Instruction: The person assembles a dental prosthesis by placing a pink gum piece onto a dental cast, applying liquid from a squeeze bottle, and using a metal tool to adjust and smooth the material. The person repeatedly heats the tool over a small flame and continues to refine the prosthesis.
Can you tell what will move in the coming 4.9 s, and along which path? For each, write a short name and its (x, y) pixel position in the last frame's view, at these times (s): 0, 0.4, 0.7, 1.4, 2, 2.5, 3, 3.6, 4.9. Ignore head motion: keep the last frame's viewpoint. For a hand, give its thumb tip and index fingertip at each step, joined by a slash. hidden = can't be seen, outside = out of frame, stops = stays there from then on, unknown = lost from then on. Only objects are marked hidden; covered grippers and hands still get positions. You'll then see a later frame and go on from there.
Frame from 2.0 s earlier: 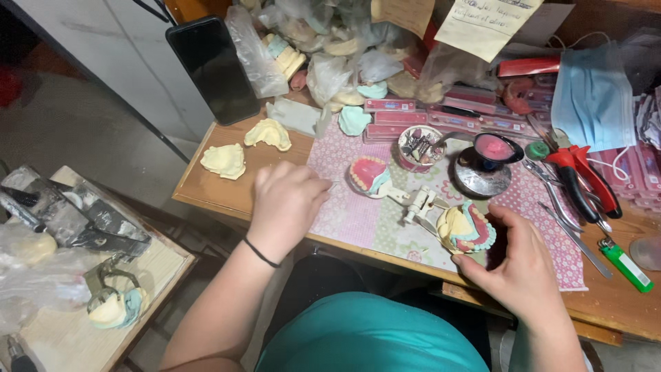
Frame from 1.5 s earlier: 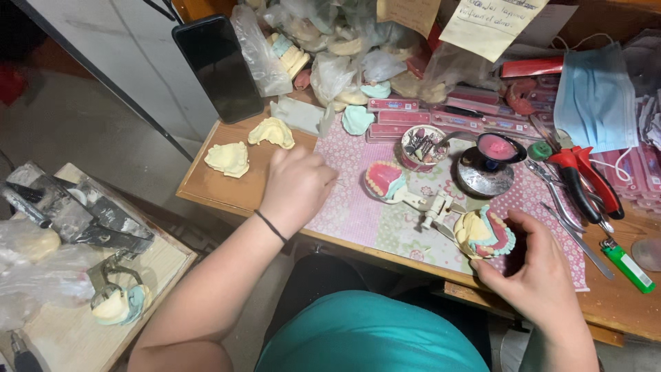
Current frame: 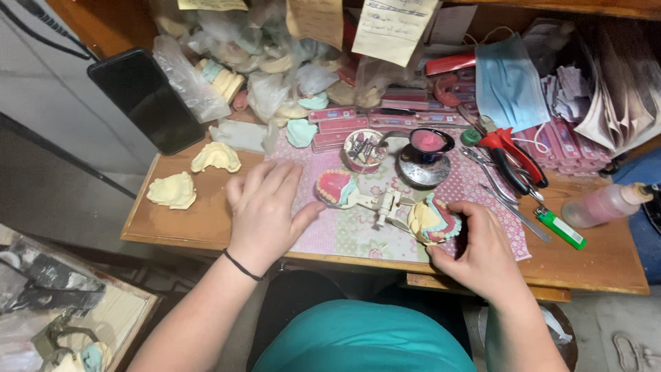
left hand: (322, 207)/(300, 168) (319, 163)/(324, 143) (326, 168)/(323, 152) (320, 168)/(319, 164) (321, 170)/(320, 169) stops
right hand: (433, 251)/(454, 209) (502, 217)/(508, 210) (517, 210)/(515, 202) (573, 182)/(561, 164) (557, 199)/(560, 185) (539, 207)/(549, 188) (538, 194)/(549, 176) (535, 204)/(550, 190) (571, 187)/(585, 159)

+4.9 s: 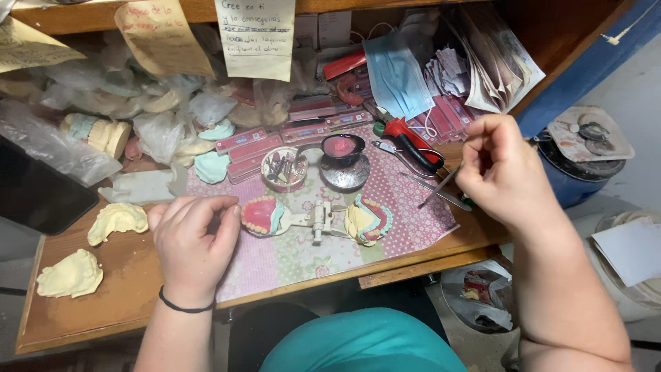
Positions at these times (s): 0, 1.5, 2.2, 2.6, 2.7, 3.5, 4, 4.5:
thin metal wax carving tool: (442, 186) (443, 188) (412, 208) (394, 209) (395, 210) (399, 212) (397, 210) (401, 214)
right hand: (468, 161)/(471, 133) (434, 191)/(458, 156) (376, 243)/(403, 202) (367, 257)/(386, 212) (368, 255)/(385, 212) (362, 256)/(386, 210) (363, 253)/(389, 214) (363, 254)/(391, 217)

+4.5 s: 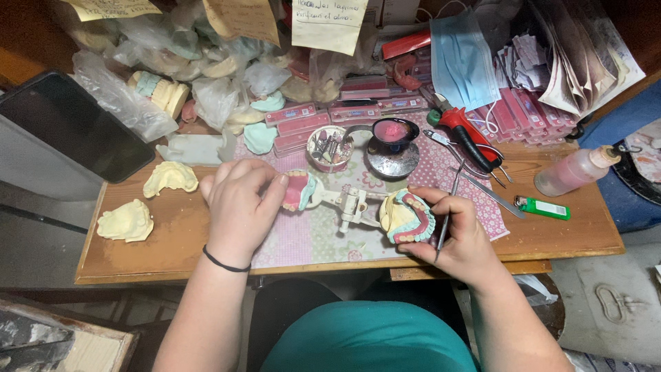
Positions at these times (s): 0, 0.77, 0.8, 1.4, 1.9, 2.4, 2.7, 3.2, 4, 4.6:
pink horseshoe-shaped lower gum piece: (422, 218) (413, 212) (413, 212) (413, 212) (411, 211) (412, 210) (411, 209) (412, 209) (390, 192) (381, 195)
thin metal wax carving tool: (448, 211) (503, 185) (507, 188) (465, 192) stops
squeeze bottle torch with pink liquid: (574, 170) (574, 170) (574, 170) (574, 170) (574, 170) (574, 170) (574, 170) (574, 170) (586, 179) (426, 224)
left hand: (283, 177)/(280, 190) (290, 178)/(274, 169) (292, 178)/(274, 163) (409, 237)/(401, 227) (406, 234)/(404, 228) (409, 234)/(403, 229) (410, 233)/(403, 229) (414, 234)/(406, 229) (379, 210)/(382, 197) (368, 206)/(363, 192)
right hand: (400, 246)/(437, 213) (486, 216)/(489, 171) (494, 208)/(494, 173) (476, 204)/(471, 206) (479, 202)/(475, 206) (479, 201)/(475, 206) (479, 202)/(474, 207) (480, 203)/(475, 206) (551, 182)/(608, 173) (398, 247)/(438, 200)

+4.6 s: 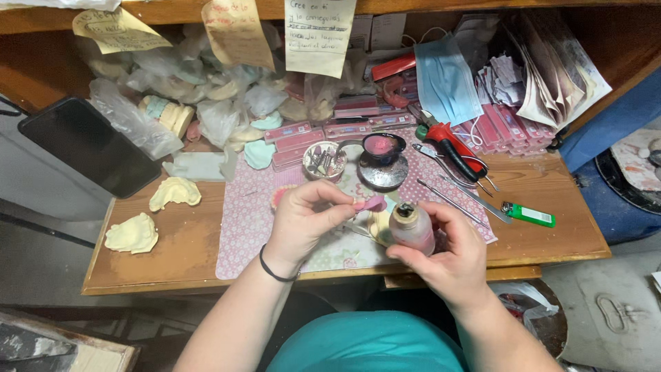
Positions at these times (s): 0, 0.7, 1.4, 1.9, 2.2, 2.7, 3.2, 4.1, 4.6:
pink horseshoe-shaped lower gum piece: (371, 203) (371, 199) (368, 197) (367, 195) (367, 195) (367, 195) (366, 192) (369, 191) (362, 179)
left hand: (357, 211)/(353, 199) (356, 212)/(350, 202) (351, 211)/(340, 207) (349, 209)/(337, 205) (349, 209)/(338, 206) (350, 210)/(337, 206) (347, 208)/(334, 204) (350, 205)/(358, 187) (346, 203)/(350, 184)
right hand: (387, 250)/(422, 205) (384, 243)/(410, 208) (397, 241)/(419, 209) (394, 239)/(416, 210) (392, 237)/(416, 204) (395, 236)/(417, 206) (387, 236)/(412, 202) (402, 235)/(430, 198) (393, 232)/(424, 198)

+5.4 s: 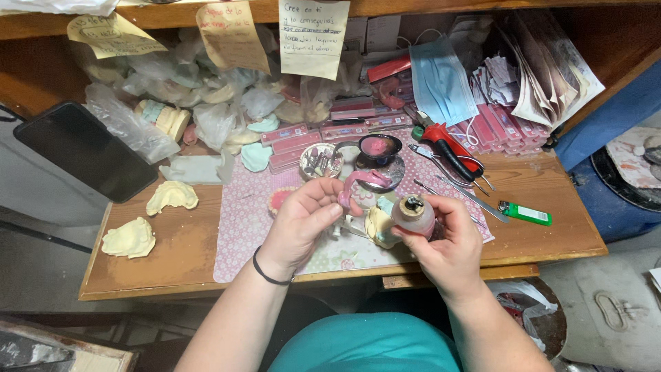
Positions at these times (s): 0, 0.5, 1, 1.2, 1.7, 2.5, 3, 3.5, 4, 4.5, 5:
hinged articulator with dental casts: (345, 219) (345, 219) (345, 219) (345, 219) (345, 219) (337, 212) stops
pink horseshoe-shaped lower gum piece: (358, 180) (359, 181) (362, 187) (363, 189) (369, 194) (402, 214) (400, 214) (393, 227) (391, 224) stops
squeeze bottle torch with pink liquid: (413, 216) (415, 216) (389, 225) (406, 215) (559, 175) (542, 170) stops
left hand: (343, 206)/(346, 189) (347, 208)/(349, 189) (349, 212)/(353, 195) (352, 213)/(354, 197) (361, 224)/(362, 214) (391, 234)/(391, 230) (394, 238)/(394, 227) (383, 251)/(378, 239) (392, 246)/(383, 239) (390, 239)/(392, 234) (388, 236)/(390, 234)
right hand: (396, 227)/(424, 196) (398, 228)/(427, 196) (375, 240)/(396, 207) (389, 229)/(414, 196) (535, 182)/(574, 165) (453, 208)/(457, 202) (406, 228)/(405, 198) (394, 253)/(397, 211) (394, 248)/(396, 228) (398, 246)/(398, 218) (399, 245)/(397, 217)

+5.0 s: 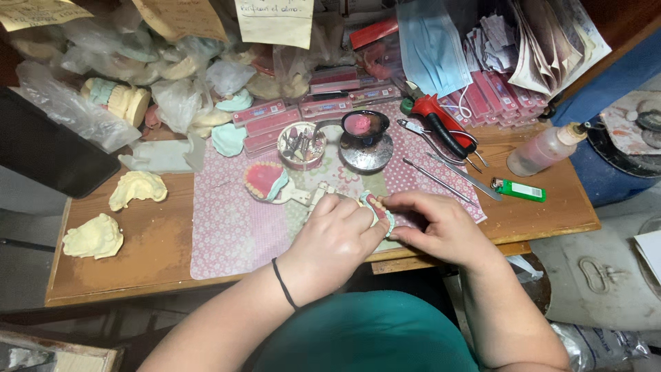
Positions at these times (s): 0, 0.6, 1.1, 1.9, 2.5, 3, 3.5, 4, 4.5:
left hand: (379, 228)/(381, 226) (372, 243)/(371, 223) (370, 198)/(360, 191) (370, 203)/(368, 203) (369, 237)/(364, 226) (372, 236)/(367, 238) (379, 235)/(372, 235) (334, 167)/(328, 166) (313, 158)/(314, 152)
right hand: (390, 235)/(388, 205) (380, 240)/(379, 217) (377, 239)/(378, 227) (377, 238)/(379, 228) (377, 240)/(378, 228) (376, 239)/(381, 228) (377, 239)/(380, 221) (405, 202)/(416, 166) (374, 180)/(382, 124)

